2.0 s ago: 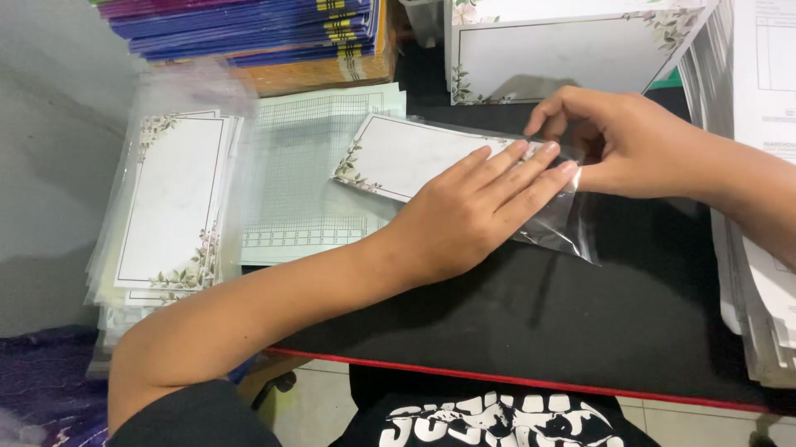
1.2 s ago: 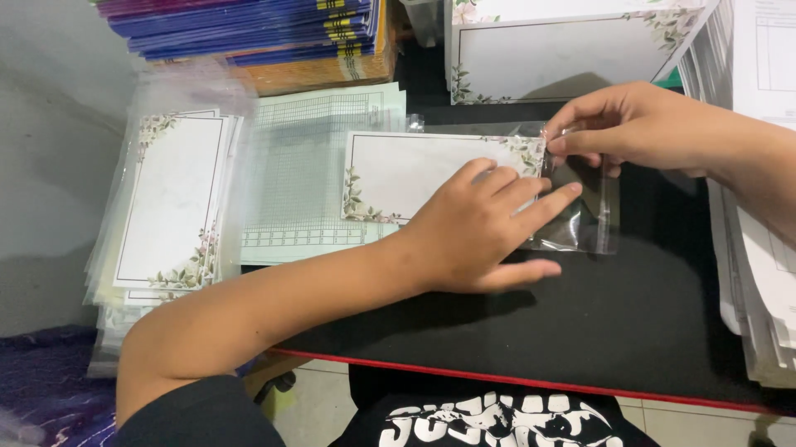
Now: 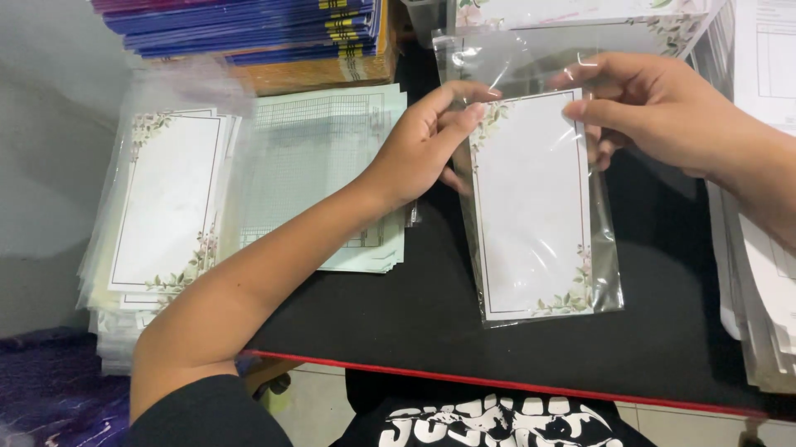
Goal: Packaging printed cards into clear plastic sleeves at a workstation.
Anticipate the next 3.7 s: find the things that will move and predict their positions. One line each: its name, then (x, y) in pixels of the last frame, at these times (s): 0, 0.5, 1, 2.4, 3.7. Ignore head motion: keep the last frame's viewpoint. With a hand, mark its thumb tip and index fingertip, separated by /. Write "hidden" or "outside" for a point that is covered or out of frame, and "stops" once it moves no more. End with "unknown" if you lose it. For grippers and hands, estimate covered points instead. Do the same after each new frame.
white floral-bordered card: (532, 205) (524, 205) (522, 206) (530, 188) (527, 178)
clear plastic sleeve: (535, 184) (528, 192) (528, 206) (534, 188) (532, 180)
left hand: (479, 110)/(500, 100) (469, 113)/(483, 98) (434, 95)/(478, 113) (458, 96)/(465, 101) (492, 137)/(468, 140)
right hand: (569, 110)/(548, 88) (573, 102)/(553, 95) (575, 111)/(562, 119) (583, 93)/(568, 108) (601, 85)/(591, 78)

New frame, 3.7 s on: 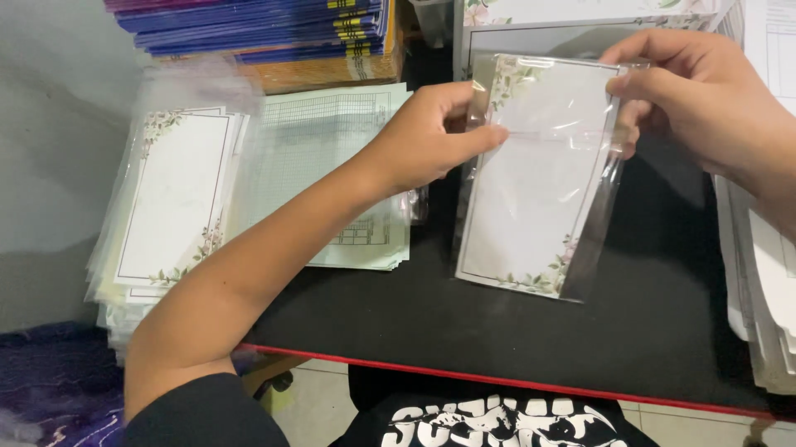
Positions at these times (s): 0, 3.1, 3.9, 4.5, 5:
white floral-bordered card: (537, 174) (175, 214) (210, 172) stops
clear plastic sleeve: (542, 176) (176, 214) (212, 172) stops
white floral-bordered card: hidden hidden outside (607, 2) (579, 48)
left hand: (503, 132)/(479, 135) (227, 232)/(171, 187) (472, 192)/(492, 134) (516, 36)/outside (485, 61)/(513, 35)

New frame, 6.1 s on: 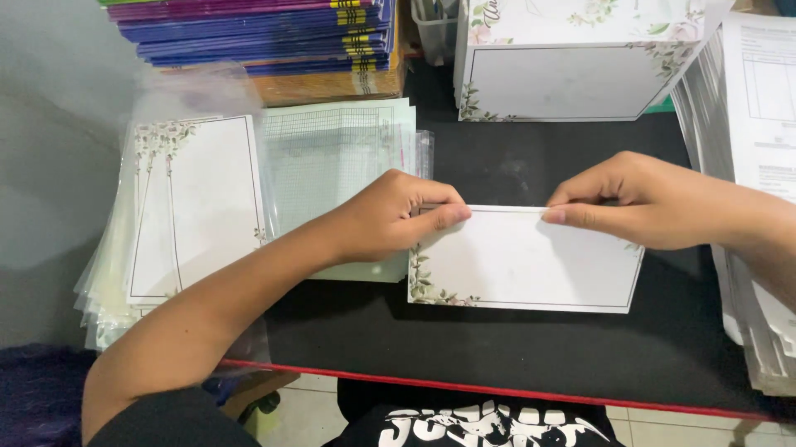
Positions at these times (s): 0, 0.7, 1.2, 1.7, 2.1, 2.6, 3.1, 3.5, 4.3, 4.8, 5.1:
white floral-bordered card: (525, 258) (524, 192) (520, 254) (514, 222) (508, 185) (518, 225) (509, 227) (506, 197) (529, 282) (504, 274) (522, 271)
left hand: (463, 213)/(459, 238) (426, 153)/(422, 181) (442, 201)/(451, 210) (436, 189)/(432, 200) (415, 139)/(412, 154) (437, 174)/(427, 192) (439, 169)/(429, 195) (419, 138)/(412, 169) (456, 243)/(445, 260) (449, 235)/(444, 252) (449, 247)/(448, 255)
right hand: (551, 219)/(552, 247) (596, 140)/(613, 175) (563, 205)/(557, 229) (583, 168)/(579, 193) (602, 134)/(576, 146) (571, 185)/(553, 198) (568, 188)/(554, 211) (595, 146)/(584, 172) (546, 249)/(557, 276) (559, 219)/(554, 246) (564, 204)/(568, 237)

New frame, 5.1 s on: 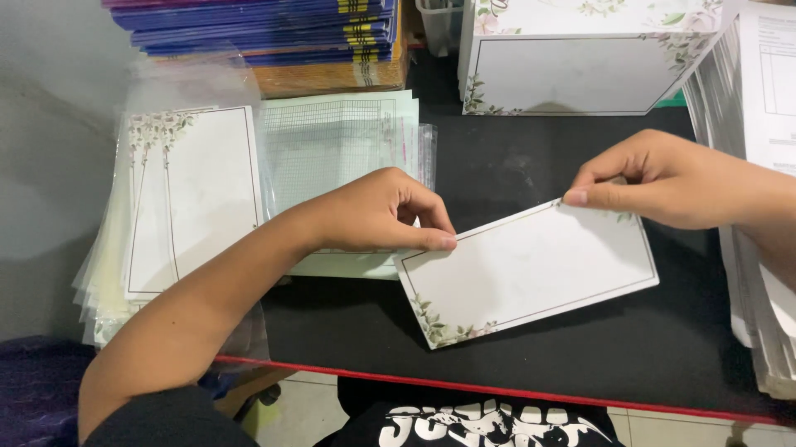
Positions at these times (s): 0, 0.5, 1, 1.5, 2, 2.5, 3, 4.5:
white floral-bordered card: (529, 271) (525, 199) (522, 223) (529, 196) (532, 185) (531, 236) (541, 180) (525, 216)
left hand: (453, 245)/(451, 252) (432, 152)/(418, 178) (450, 196)/(444, 207) (443, 171)/(433, 190) (430, 154)/(424, 175) (448, 192)/(445, 211) (425, 144)/(416, 176) (440, 184)/(424, 195)
right hand: (572, 200)/(575, 234) (598, 140)/(594, 170) (581, 158)/(567, 177) (603, 120)/(592, 145) (601, 124)/(599, 141) (564, 192)/(554, 211) (624, 100)/(641, 138) (603, 140)/(579, 156)

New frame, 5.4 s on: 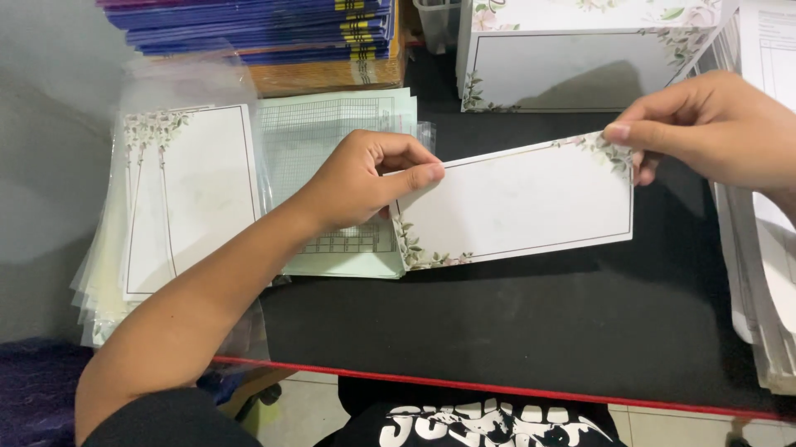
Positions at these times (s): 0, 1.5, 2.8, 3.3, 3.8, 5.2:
white floral-bordered card: (515, 201) (525, 216) (558, 166) (560, 176) (549, 180) (548, 176)
left hand: (438, 173)/(441, 181) (439, 173)/(433, 187) (441, 182)/(444, 164) (449, 207)/(443, 189) (501, 202)/(503, 145) (533, 296)/(518, 202)
right hand: (609, 138)/(599, 158) (580, 165)/(569, 184) (629, 115)/(663, 121) (575, 179)/(578, 158) (570, 191)/(542, 148) (594, 216)/(630, 228)

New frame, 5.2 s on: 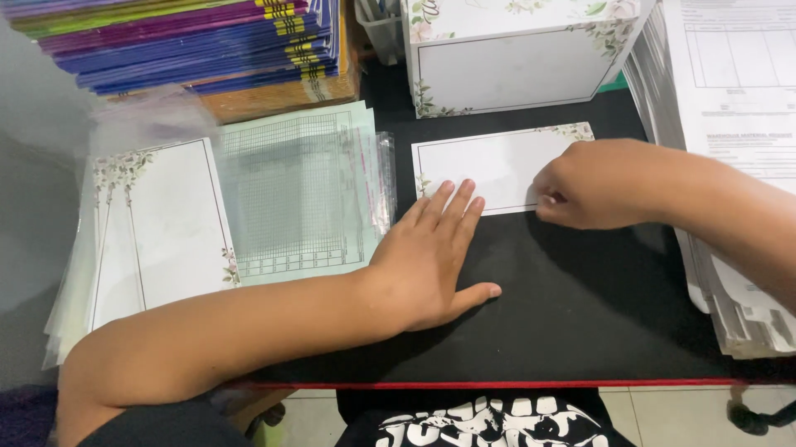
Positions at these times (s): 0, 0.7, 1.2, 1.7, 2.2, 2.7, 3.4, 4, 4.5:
clear plastic sleeve: hidden hidden hidden hidden (283, 200) (282, 196) (219, 168) (213, 162) (429, 214)
left hand: (500, 290)/(476, 200) (470, 299)/(443, 222) (479, 213)/(484, 149) (323, 275)/(318, 206) (307, 242)/(291, 204) (280, 227)/(295, 203) (220, 189)/(225, 195) (193, 131)/(215, 133) (397, 130)/(414, 146)
right hand: (548, 206)/(583, 214) (577, 182)/(615, 193) (540, 162)/(538, 133) (508, 208)/(490, 188) (494, 207)/(477, 189) (500, 210)/(481, 189) (501, 213)/(485, 191) (501, 212)/(486, 189) (549, 175)/(481, 111)

